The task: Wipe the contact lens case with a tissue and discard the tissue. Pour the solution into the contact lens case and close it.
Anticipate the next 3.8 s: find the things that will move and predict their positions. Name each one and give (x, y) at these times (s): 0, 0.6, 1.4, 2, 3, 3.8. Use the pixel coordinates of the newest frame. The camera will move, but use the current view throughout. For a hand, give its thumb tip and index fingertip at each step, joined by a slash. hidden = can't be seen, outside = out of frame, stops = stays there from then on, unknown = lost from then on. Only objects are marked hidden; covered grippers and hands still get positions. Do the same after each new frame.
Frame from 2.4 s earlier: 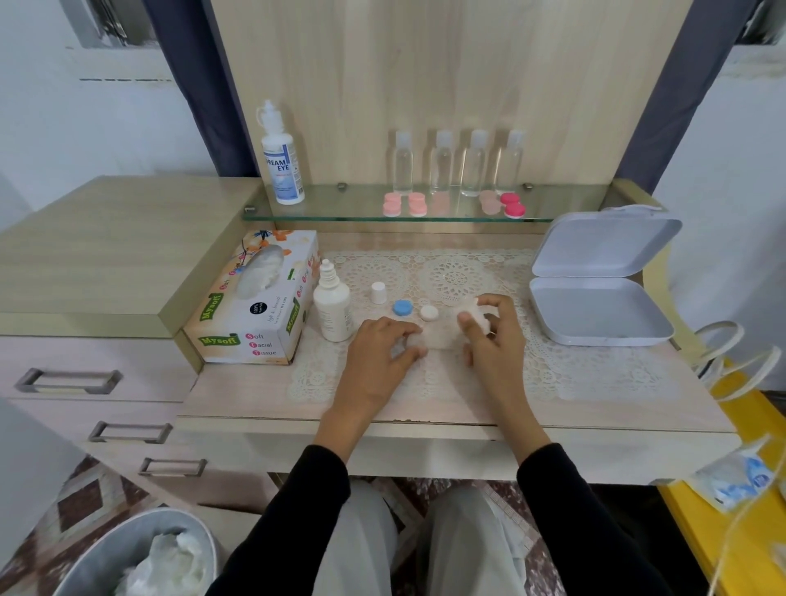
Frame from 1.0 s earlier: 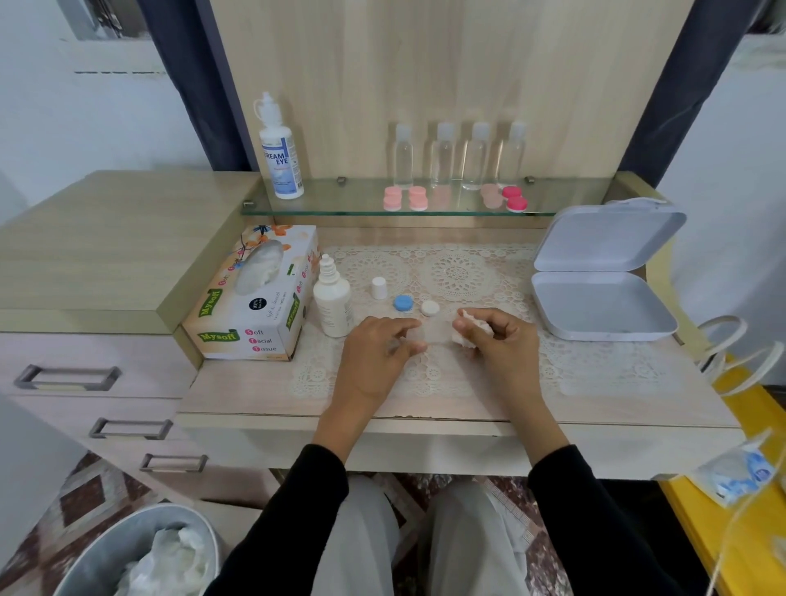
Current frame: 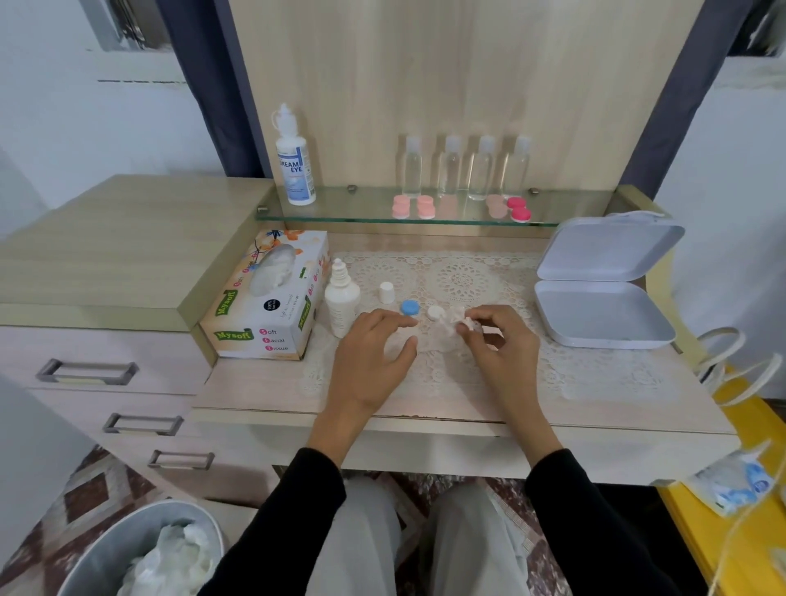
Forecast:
crumpled white tissue: (463, 320) (332, 349) (110, 461) (118, 577) hidden hidden
left hand: (414, 337)/(415, 324) (266, 369)/(271, 363) (79, 473)/(83, 461) (51, 554)/(59, 538) (192, 397)/(205, 382) (426, 347)/(423, 326)
right hand: (464, 325)/(465, 316) (346, 355)/(346, 345) (127, 454)/(125, 449) (108, 534)/(106, 519) (227, 394)/(225, 385) (442, 350)/(440, 327)

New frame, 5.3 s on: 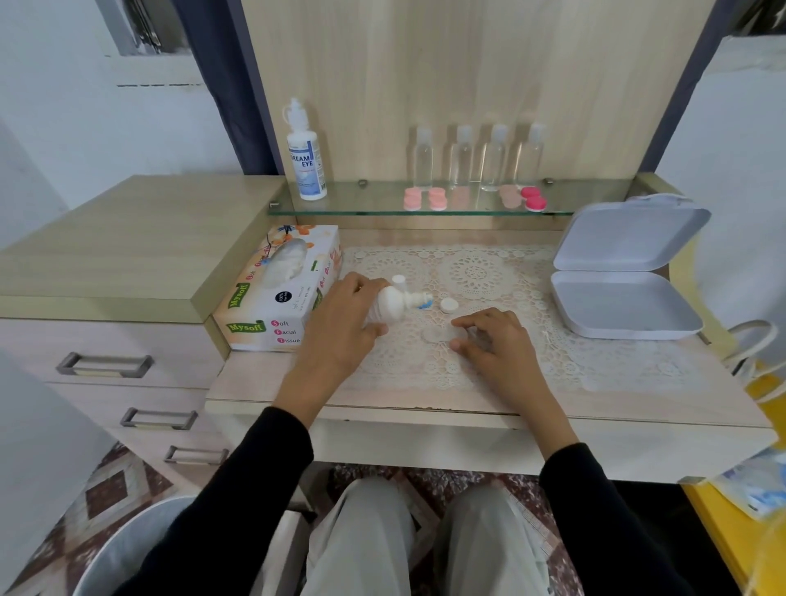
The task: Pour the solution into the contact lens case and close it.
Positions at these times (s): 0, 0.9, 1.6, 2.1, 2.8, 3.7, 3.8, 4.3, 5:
small white solution bottle: (387, 304) (392, 314) (398, 313) (395, 315) (419, 314) (421, 315) (420, 315) (408, 315) (357, 292)
left hand: (384, 325)/(384, 281) (359, 320)/(388, 295) (365, 313)/(394, 297) (370, 319)/(388, 299) (386, 321)/(414, 291) (390, 313)/(417, 299) (390, 313)/(417, 299) (404, 331)/(405, 296) (383, 304)/(351, 280)

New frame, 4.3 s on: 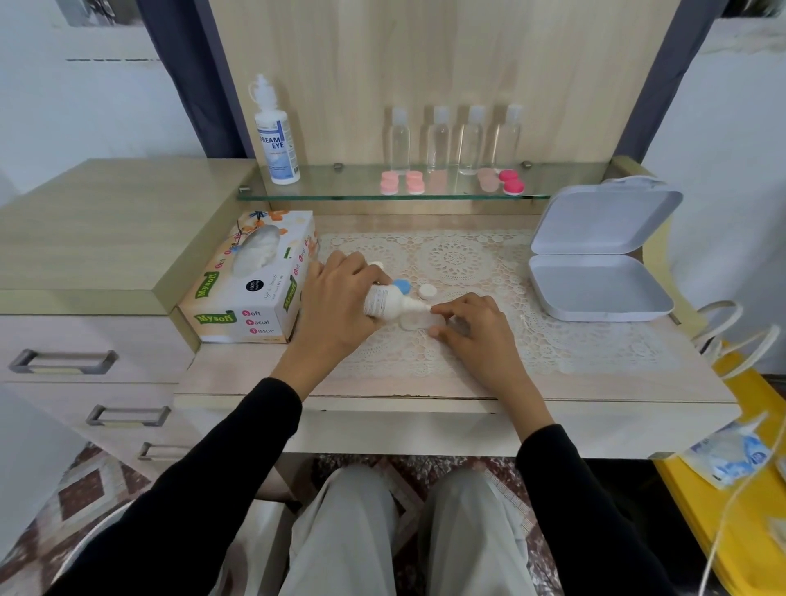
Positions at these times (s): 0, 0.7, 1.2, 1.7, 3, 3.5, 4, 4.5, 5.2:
blue lens case cap: (402, 286) (402, 286) (402, 286) (405, 290) (415, 318) stops
small white solution bottle: (386, 302) (333, 279) (328, 284) stops
left hand: (382, 318)/(382, 283) (360, 291)/(327, 267) (350, 306)/(306, 274) (390, 314)/(411, 279) (421, 320)/(424, 304) (423, 328)/(421, 298) (417, 328)/(420, 309) (427, 323)/(415, 309) (423, 324)/(418, 308)

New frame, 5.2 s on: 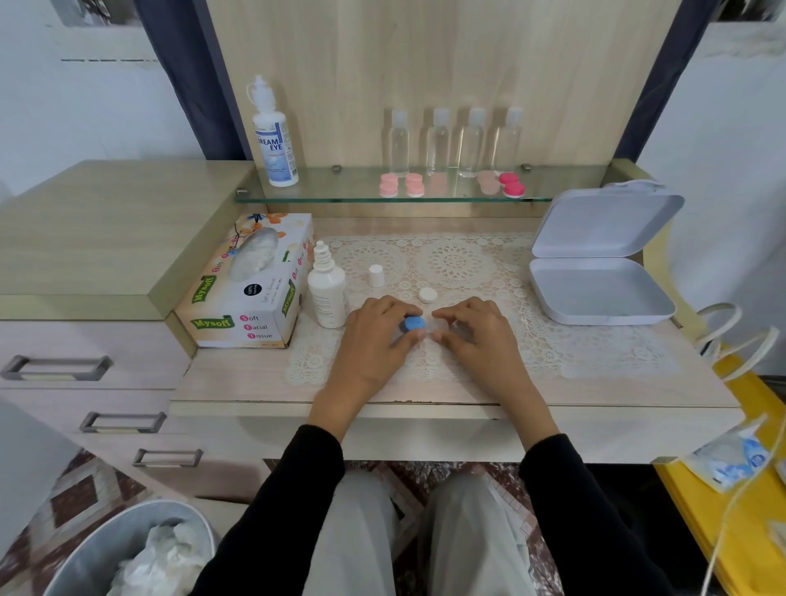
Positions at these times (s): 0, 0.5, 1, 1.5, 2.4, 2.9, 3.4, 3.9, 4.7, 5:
white lens case cap: (427, 294) (427, 294) (427, 294) (427, 294) (427, 294) (427, 294) (436, 300) (434, 318) stops
right hand: (432, 329)/(433, 311) (432, 330)/(434, 311) (432, 329)/(433, 310) (431, 329)/(433, 310) (431, 332)/(433, 312) (445, 300)/(440, 290) (438, 301)/(431, 296) (436, 324)/(426, 310) (415, 334)/(432, 310) (432, 325)/(430, 313)

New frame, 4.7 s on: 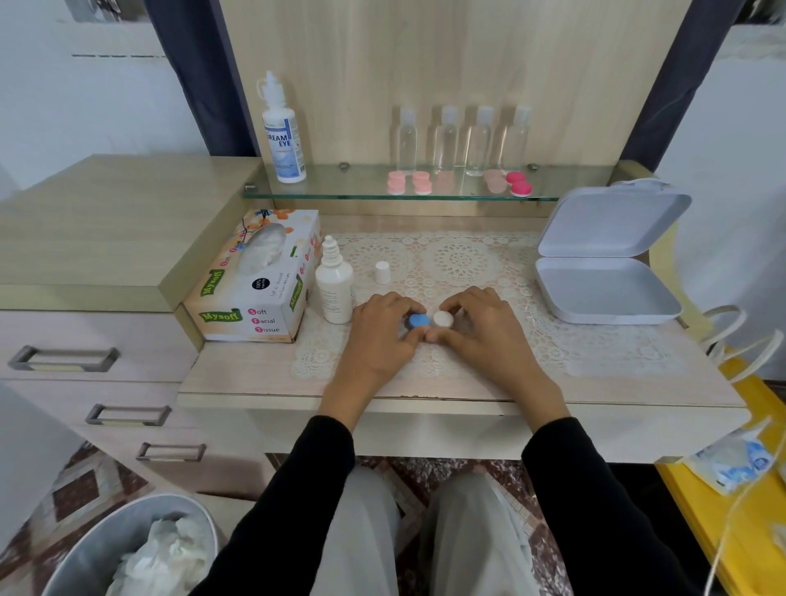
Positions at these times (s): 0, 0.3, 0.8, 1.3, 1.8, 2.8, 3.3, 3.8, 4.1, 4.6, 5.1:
clear contact lens case base: (431, 322) (431, 322) (430, 323) (430, 322) (430, 323) (430, 322) (430, 323) (430, 323) (431, 323) (441, 313) (446, 296)
blue lens case cap: (419, 320) (419, 320) (418, 320) (418, 320) (418, 320) (418, 320) (418, 320) (417, 320) (419, 320) (434, 302) (441, 286)
white lens case cap: (442, 318) (441, 319) (440, 318) (441, 319) (441, 318) (442, 318) (442, 320) (443, 320) (442, 320) (447, 316) (450, 298)
left hand: (427, 326)/(422, 312) (432, 326)/(422, 313) (431, 325)/(424, 312) (432, 326)/(424, 312) (433, 325)/(422, 312) (436, 324)/(425, 312) (430, 326)/(423, 312) (431, 325)/(424, 311) (431, 324)/(424, 310) (427, 315)/(404, 282) (423, 314)/(404, 282)
right hand: (421, 331)/(439, 307) (438, 322)/(436, 310) (438, 322)/(439, 312) (439, 323)/(438, 311) (436, 322)/(441, 314) (431, 326)/(444, 314) (443, 326)/(438, 312) (445, 325)/(441, 315) (442, 324)/(440, 312) (438, 322)/(452, 314) (440, 302)/(457, 300)

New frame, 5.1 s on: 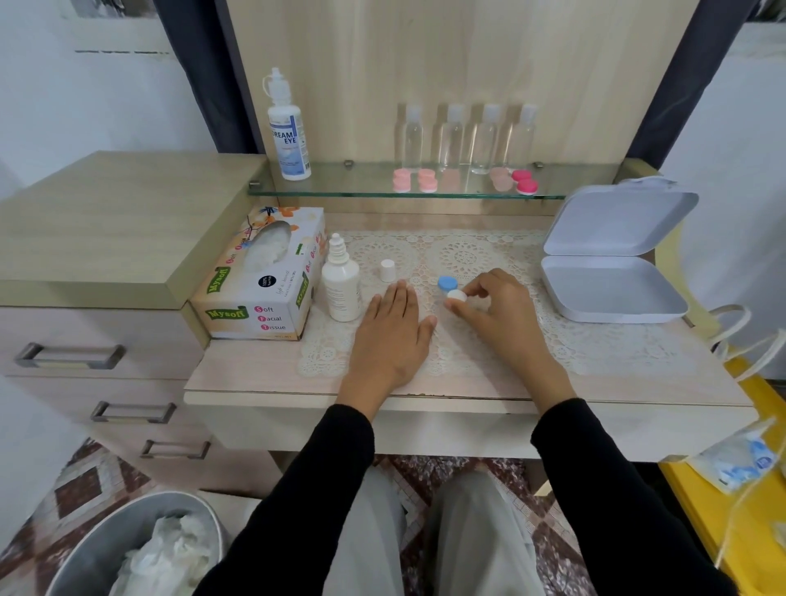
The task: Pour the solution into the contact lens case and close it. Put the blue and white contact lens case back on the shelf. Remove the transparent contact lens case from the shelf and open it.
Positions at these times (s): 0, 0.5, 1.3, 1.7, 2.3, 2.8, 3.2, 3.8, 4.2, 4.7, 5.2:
clear contact lens case base: (452, 294) (476, 178) stops
blue lens case cap: (447, 284) (474, 169) stops
white lens case cap: (456, 296) (478, 179) stops
translucent pinkish contact lens case: (501, 179) (501, 179) (501, 179) (501, 179) (497, 176) (497, 173) (465, 219) (436, 309) stops
left hand: (429, 312)/(409, 280) (429, 314)/(409, 281) (430, 314)/(410, 280) (430, 313)/(409, 280) (430, 313)/(410, 279) (430, 312)/(410, 279) (431, 313)/(410, 279) (420, 309)/(421, 282) (425, 315)/(422, 298) stops
right hand: (446, 301)/(462, 298) (476, 176)/(494, 176) (476, 177)/(499, 181) (502, 182)/(518, 188) (505, 184)/(517, 189) (499, 176)/(512, 181) (469, 233)/(476, 228) (451, 315)/(440, 302) (444, 317)/(436, 301) (443, 322)/(438, 307) (444, 324)/(439, 306)

